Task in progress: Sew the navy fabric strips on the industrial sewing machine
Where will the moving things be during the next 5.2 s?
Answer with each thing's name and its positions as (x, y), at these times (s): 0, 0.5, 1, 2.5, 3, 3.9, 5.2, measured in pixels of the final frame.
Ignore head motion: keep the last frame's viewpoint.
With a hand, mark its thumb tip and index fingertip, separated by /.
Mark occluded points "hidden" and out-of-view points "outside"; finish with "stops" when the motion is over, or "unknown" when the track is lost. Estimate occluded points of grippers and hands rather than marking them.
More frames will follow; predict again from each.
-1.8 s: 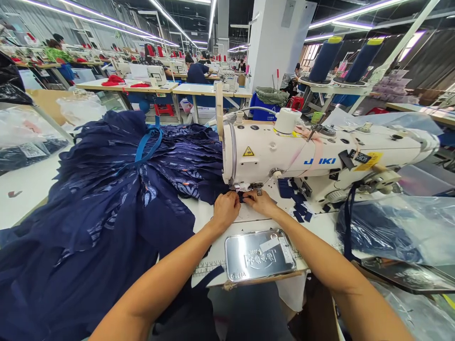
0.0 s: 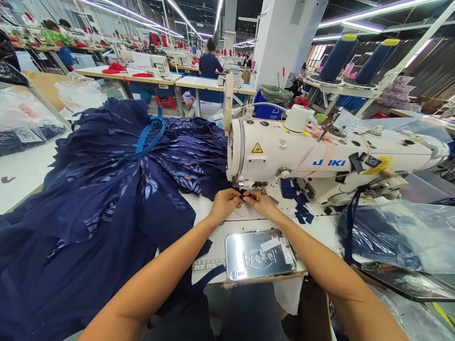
left hand: (237, 198)/(241, 197) (237, 198)/(240, 200) (237, 196)/(240, 200) (226, 206)/(232, 202) (222, 200)/(229, 193) stops

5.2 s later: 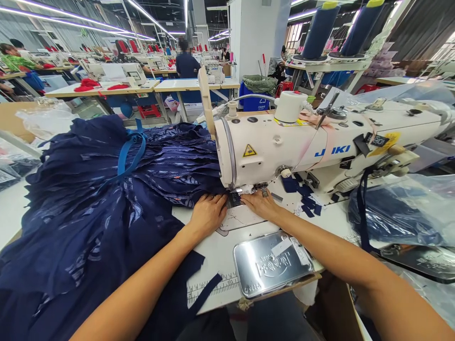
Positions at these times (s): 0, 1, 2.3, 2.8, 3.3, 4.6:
navy fabric strip: (234, 199) (234, 199) (234, 199) (224, 194) (223, 194) (240, 200)
left hand: (225, 206)/(227, 197) (225, 206)/(227, 196) (225, 206)/(228, 197) (223, 206)/(225, 199) (222, 206)/(226, 198) (233, 204)/(236, 203)
right hand: (241, 197)/(242, 200) (242, 197)/(241, 199) (243, 195)/(242, 199) (246, 194)/(251, 200) (249, 194)/(247, 198) (243, 192)/(243, 195)

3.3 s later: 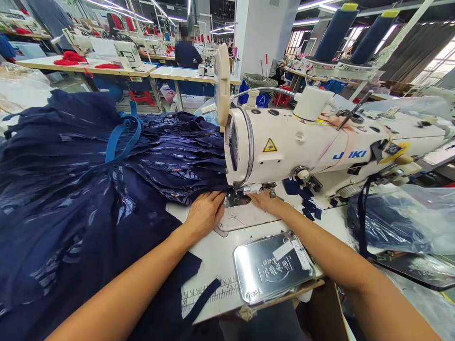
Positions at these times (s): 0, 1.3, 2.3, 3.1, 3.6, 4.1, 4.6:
navy fabric strip: (225, 191) (241, 198) (240, 198) (238, 198) (240, 200) stops
left hand: (222, 205)/(226, 196) (234, 203)/(237, 202) (210, 216)/(213, 218) (209, 215)/(216, 209) (207, 216)/(215, 207) (171, 243)/(171, 249) (164, 258)/(164, 261)
right hand: (249, 193)/(246, 197) (244, 191)/(243, 194) (246, 193)/(244, 195) (244, 197)/(244, 198) (256, 196)/(240, 190) (266, 199)/(254, 194) (297, 208)/(286, 203)

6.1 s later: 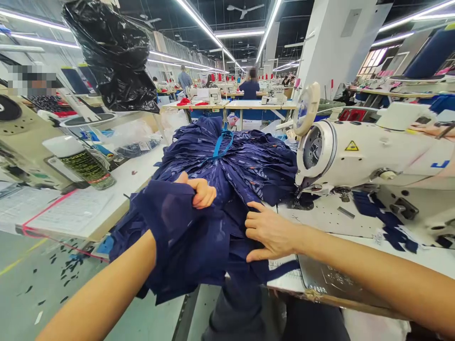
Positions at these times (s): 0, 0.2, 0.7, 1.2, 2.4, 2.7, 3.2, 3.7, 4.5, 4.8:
navy fabric panel with straps: (245, 254) (246, 257) (262, 262) (251, 242) (262, 244) (269, 229) (271, 240) (292, 250) (270, 212) (267, 217)
left hand: (191, 170)/(193, 207) (228, 176)/(224, 209) (248, 273)/(223, 288) (235, 217)/(243, 217) (240, 220)/(264, 206) (262, 216)/(270, 213) (269, 216)/(266, 221) (311, 223)/(309, 239) (295, 208)/(298, 214) (290, 219)/(302, 213)
right hand: (246, 264)/(255, 241) (245, 272)/(253, 248) (252, 271)/(264, 254) (269, 237)/(257, 224) (270, 188)/(264, 178) (315, 244)/(300, 223) (374, 219)/(363, 219) (283, 325)/(286, 307) (380, 209)/(372, 209) (383, 211)/(374, 211)

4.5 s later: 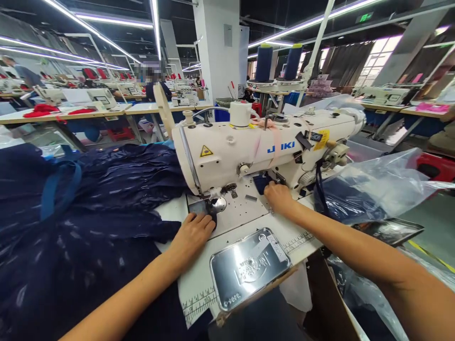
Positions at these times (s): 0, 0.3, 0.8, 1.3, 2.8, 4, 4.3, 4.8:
navy fabric panel with straps: (178, 248) (176, 256) (182, 254) (183, 249) (181, 257) (182, 248) stops
small navy fabric tab: (270, 187) (266, 189) (231, 199) (231, 195) (215, 212) (211, 209) stops
left hand: (204, 229)/(212, 231) (202, 243)/(215, 227) (207, 238)/(219, 231) (207, 236)/(220, 229) (209, 239)/(218, 233) (212, 231)/(217, 230) stops
right hand: (270, 193)/(267, 194) (272, 194)/(269, 194) (238, 205)/(236, 208) (240, 199)/(234, 201) (219, 214)/(220, 217) (224, 213)/(214, 216) stops

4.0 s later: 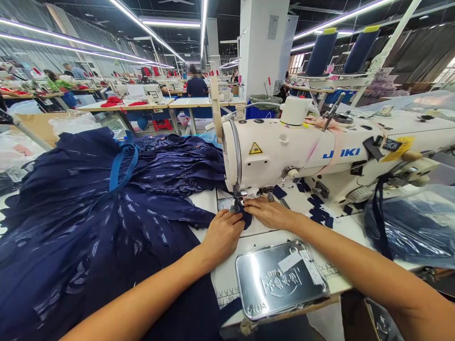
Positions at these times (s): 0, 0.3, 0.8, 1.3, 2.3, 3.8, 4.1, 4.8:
navy fabric panel with straps: (210, 237) (211, 235) (212, 234) (213, 230) (209, 219) (209, 218) (207, 216) (206, 207)
left hand: (241, 227)/(245, 227) (240, 224)/(245, 224) (239, 224)/(245, 224) (240, 221)/(245, 220) (235, 218)/(240, 215) (226, 221)/(239, 215) (224, 218)/(239, 212) (232, 211)/(233, 208)
right hand: (253, 211)/(243, 212) (255, 210)/(243, 209) (254, 211)/(242, 209) (256, 209)/(241, 207) (246, 214)/(240, 212) (247, 217)/(242, 217) (246, 217)/(241, 215) (246, 195)/(242, 197)

